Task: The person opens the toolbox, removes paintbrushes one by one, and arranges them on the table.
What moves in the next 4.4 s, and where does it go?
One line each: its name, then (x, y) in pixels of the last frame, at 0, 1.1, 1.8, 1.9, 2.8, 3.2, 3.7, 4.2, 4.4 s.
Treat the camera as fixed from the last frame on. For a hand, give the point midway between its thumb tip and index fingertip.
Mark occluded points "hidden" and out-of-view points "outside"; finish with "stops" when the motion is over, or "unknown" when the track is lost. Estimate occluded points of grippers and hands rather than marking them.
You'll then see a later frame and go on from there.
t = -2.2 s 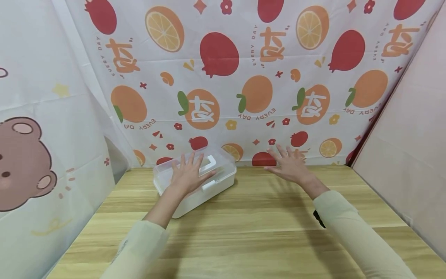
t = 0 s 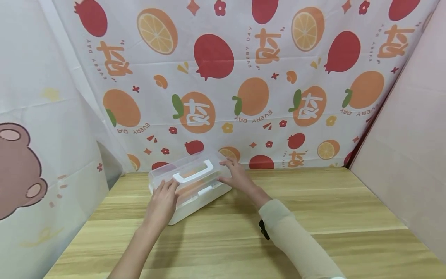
white plastic toolbox with clear lid: (192, 186) (195, 185) (197, 185) (197, 185) (204, 185) (208, 186) (213, 187) (216, 187) (218, 188)
left hand: (165, 190) (167, 191) (168, 192) (168, 192) (175, 192) (178, 193) (180, 195) (184, 195) (185, 196)
right hand: (206, 172) (209, 172) (211, 175) (211, 175) (219, 177) (224, 178) (228, 180) (232, 183) (234, 184)

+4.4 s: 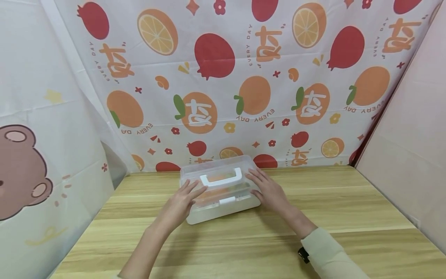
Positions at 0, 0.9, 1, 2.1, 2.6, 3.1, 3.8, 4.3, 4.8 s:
white plastic toolbox with clear lid: (220, 188) (228, 186) (229, 186) (239, 189) (242, 191) (244, 194) (245, 196) stops
left hand: (187, 197) (194, 191) (195, 191) (205, 193) (208, 195) (209, 198) (209, 200) (209, 202) (210, 203)
right hand: (237, 184) (243, 185) (244, 185) (255, 190) (258, 192) (261, 195) (262, 197) (263, 200) (264, 202)

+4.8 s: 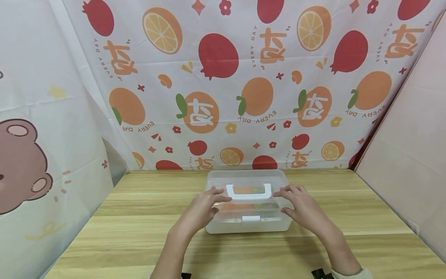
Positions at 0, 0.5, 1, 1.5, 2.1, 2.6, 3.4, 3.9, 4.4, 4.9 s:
right hand: (266, 205) (268, 206) (269, 208) (270, 203) (250, 221) (245, 238) (245, 228) (246, 227) (246, 230) (248, 231)

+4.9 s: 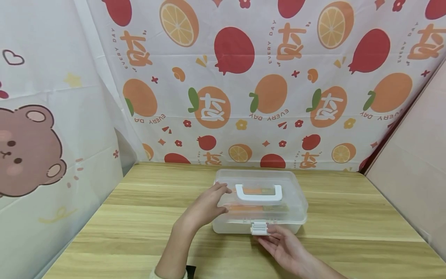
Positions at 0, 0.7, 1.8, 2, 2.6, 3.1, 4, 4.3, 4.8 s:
left hand: (217, 203) (218, 204) (218, 204) (219, 205) (199, 193) (197, 200) (202, 200) stops
right hand: (255, 229) (272, 240) (275, 209) (275, 209) (274, 205) (274, 193) (273, 175) (273, 169) (272, 164)

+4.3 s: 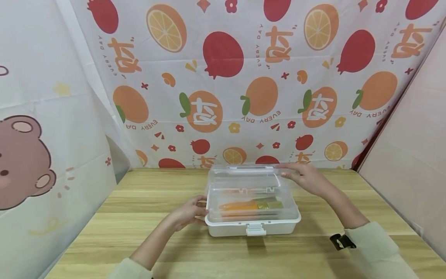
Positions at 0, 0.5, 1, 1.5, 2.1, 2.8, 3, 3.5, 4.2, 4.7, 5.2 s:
right hand: (267, 171) (266, 166) (270, 155) (269, 150) (274, 150) (280, 152) (278, 153) (275, 158) (271, 163) (269, 167) (273, 177)

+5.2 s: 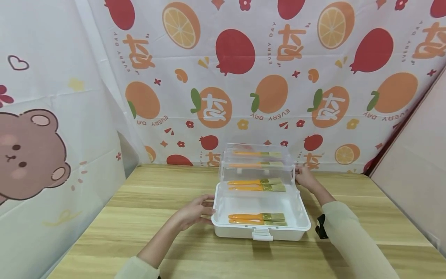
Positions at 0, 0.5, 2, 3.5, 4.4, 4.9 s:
left hand: (204, 205) (204, 205) (204, 204) (243, 220) stops
right hand: (281, 176) (279, 176) (289, 204) stops

